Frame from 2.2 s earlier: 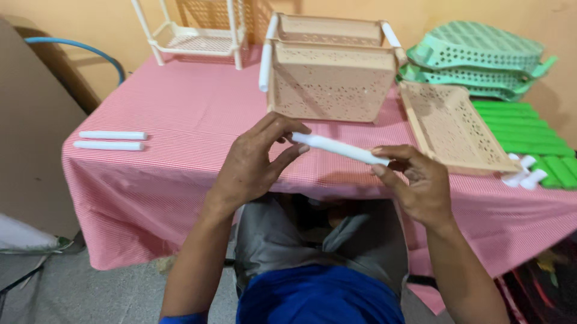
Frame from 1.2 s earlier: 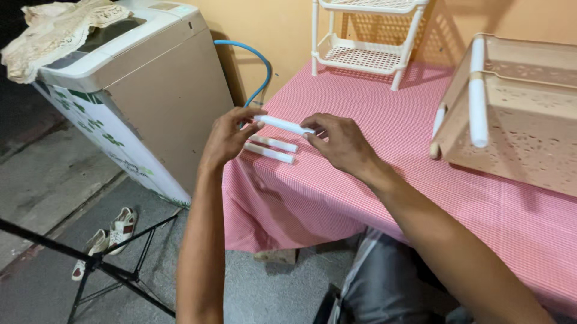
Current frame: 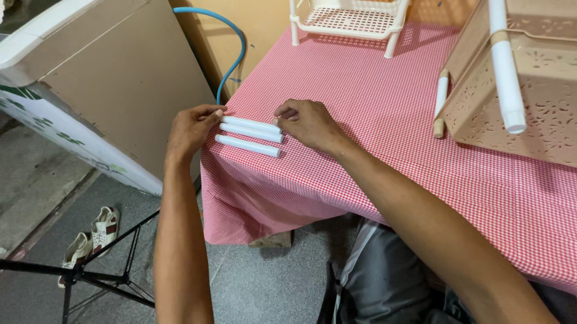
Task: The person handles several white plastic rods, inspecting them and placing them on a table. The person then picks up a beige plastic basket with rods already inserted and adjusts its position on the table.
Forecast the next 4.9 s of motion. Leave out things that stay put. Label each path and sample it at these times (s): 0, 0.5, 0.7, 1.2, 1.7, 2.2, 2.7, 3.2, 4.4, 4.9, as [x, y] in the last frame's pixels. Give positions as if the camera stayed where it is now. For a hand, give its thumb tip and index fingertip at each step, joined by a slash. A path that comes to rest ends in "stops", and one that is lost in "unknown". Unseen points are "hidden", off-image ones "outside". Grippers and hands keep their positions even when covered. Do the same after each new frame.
white plastic rod: [508, 86] [508, 86] [508, 86] [508, 86] [498, 86] [510, 111] outside outside outside outside
left hand: [219, 113]/[222, 109] [236, 87]/[231, 72] [281, 62]/[276, 42] [486, 66]/[491, 36] [495, 53]/[494, 38] [486, 37]/[495, 32] outside/[575, 120] outside outside outside
right hand: [278, 123]/[279, 116] [282, 115]/[285, 91] [308, 106]/[315, 67] [481, 146]/[525, 103] [497, 137]/[515, 109] [485, 139]/[511, 116] outside outside outside outside

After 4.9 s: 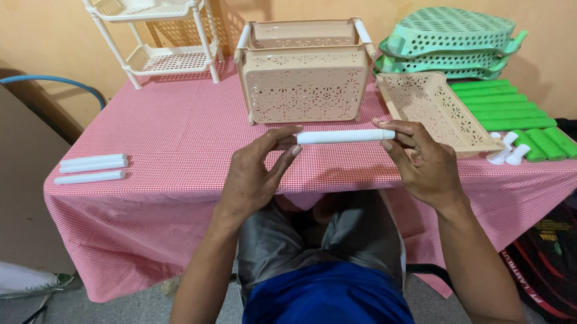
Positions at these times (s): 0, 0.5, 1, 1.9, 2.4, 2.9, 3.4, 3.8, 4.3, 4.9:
white plastic rod: [345, 136] [341, 135] [340, 134] [340, 135] [338, 135] [339, 135] [338, 135] [338, 141] [329, 143] [340, 138]
left hand: [298, 152]/[297, 130] [294, 149]/[291, 130] [294, 148]/[291, 129] [294, 148]/[291, 130] [294, 147]/[291, 128] [295, 149]/[293, 132] [295, 148]/[290, 129] [304, 147]/[296, 113] [331, 166]/[315, 115] [338, 173]/[333, 134]
right hand: [384, 142]/[386, 126] [383, 142]/[389, 125] [382, 141]/[386, 126] [381, 142]/[386, 126] [379, 142]/[385, 127] [381, 142]/[382, 125] [378, 144]/[381, 129] [366, 166]/[377, 149] [336, 189]/[342, 161] [346, 167]/[351, 125]

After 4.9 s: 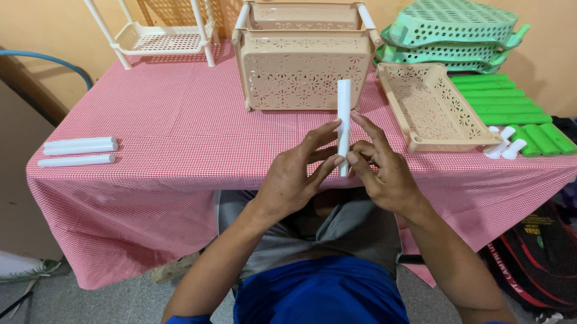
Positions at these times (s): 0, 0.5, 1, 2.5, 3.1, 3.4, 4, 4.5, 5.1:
white plastic rod: [343, 127] [344, 127] [344, 129] [342, 143] [336, 139] [334, 137] [327, 133] [335, 135] [344, 148]
left hand: [340, 162]/[337, 122] [340, 163]/[338, 117] [337, 166]/[336, 116] [336, 160]/[336, 123] [336, 160]/[330, 122] [334, 158]/[328, 119] [327, 152]/[321, 113] [339, 169]/[331, 119] [325, 164]/[320, 144]
right hand: [348, 157]/[355, 114] [346, 158]/[358, 110] [345, 159]/[356, 112] [352, 154]/[344, 138] [346, 157]/[349, 133] [342, 162]/[345, 130] [331, 182]/[340, 125] [334, 184]/[340, 128] [373, 151]/[379, 136]

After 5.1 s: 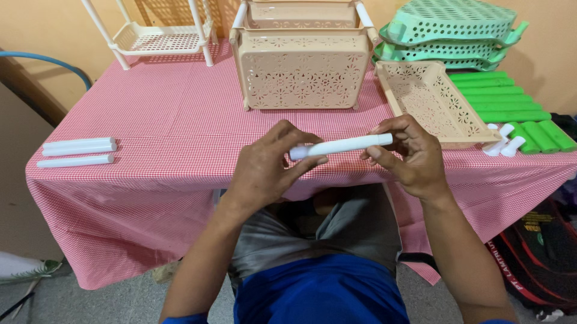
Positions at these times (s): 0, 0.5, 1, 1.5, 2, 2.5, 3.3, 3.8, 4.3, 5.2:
white plastic rod: [342, 146] [340, 135] [342, 133] [341, 131] [334, 132] [343, 145] [337, 131] [335, 130] [333, 129] [331, 132]
left hand: [323, 161]/[317, 142] [305, 142]/[300, 125] [306, 143]/[301, 125] [302, 138]/[301, 119] [301, 135]/[288, 107] [337, 165]/[338, 134] [305, 141]/[300, 121] [303, 140]/[299, 120] [301, 137]/[296, 117] [330, 153]/[311, 98]
right hand: [371, 149]/[377, 133] [374, 147]/[381, 131] [379, 142]/[383, 127] [378, 142]/[382, 127] [363, 150]/[370, 140] [346, 170]/[349, 148] [384, 139]/[384, 124] [385, 138]/[385, 122] [382, 139]/[382, 124] [341, 172]/[341, 133]

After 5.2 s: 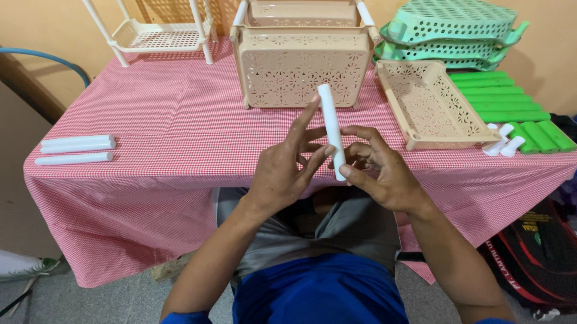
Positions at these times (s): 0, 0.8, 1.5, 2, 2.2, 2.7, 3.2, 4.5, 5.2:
white plastic rod: [333, 131] [336, 145] [334, 128] [334, 125] [335, 125] [342, 122] [345, 116] [340, 137] [346, 137]
left hand: [332, 153]/[313, 97] [336, 165]/[323, 110] [338, 180]/[323, 110] [339, 179]/[322, 108] [341, 178]/[328, 113] [342, 178]/[337, 118] [326, 160]/[338, 120] [313, 139]/[302, 129] [318, 152]/[307, 131]
right hand: [343, 171]/[342, 132] [341, 199]/[347, 119] [347, 179]/[346, 131] [347, 162]/[346, 126] [348, 158]/[346, 126] [352, 152]/[354, 124] [355, 151]/[361, 114] [386, 140]/[389, 131] [384, 146]/[393, 128]

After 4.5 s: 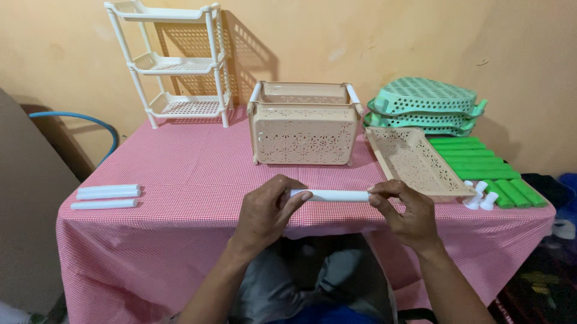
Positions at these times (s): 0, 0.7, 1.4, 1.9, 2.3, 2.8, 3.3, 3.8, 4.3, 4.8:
white plastic rod: [332, 195] [336, 195] [337, 194] [335, 193] [334, 193] [323, 196] [325, 192] [330, 203] [300, 198] [157, 171]
left hand: [309, 196]/[300, 188] [313, 207]/[304, 190] [313, 206]/[306, 190] [312, 205]/[307, 190] [312, 205]/[307, 191] [306, 202]/[311, 182] [327, 215]/[317, 170] [314, 221]/[345, 194] [270, 201]/[277, 185] [137, 176]/[137, 163]
right hand: [371, 199]/[373, 192] [368, 203]/[374, 189] [367, 203]/[371, 189] [365, 201]/[368, 189] [362, 202]/[365, 187] [341, 219]/[342, 199] [331, 226]/[335, 206] [349, 210]/[356, 191] [330, 215]/[335, 202] [184, 180]/[187, 169]

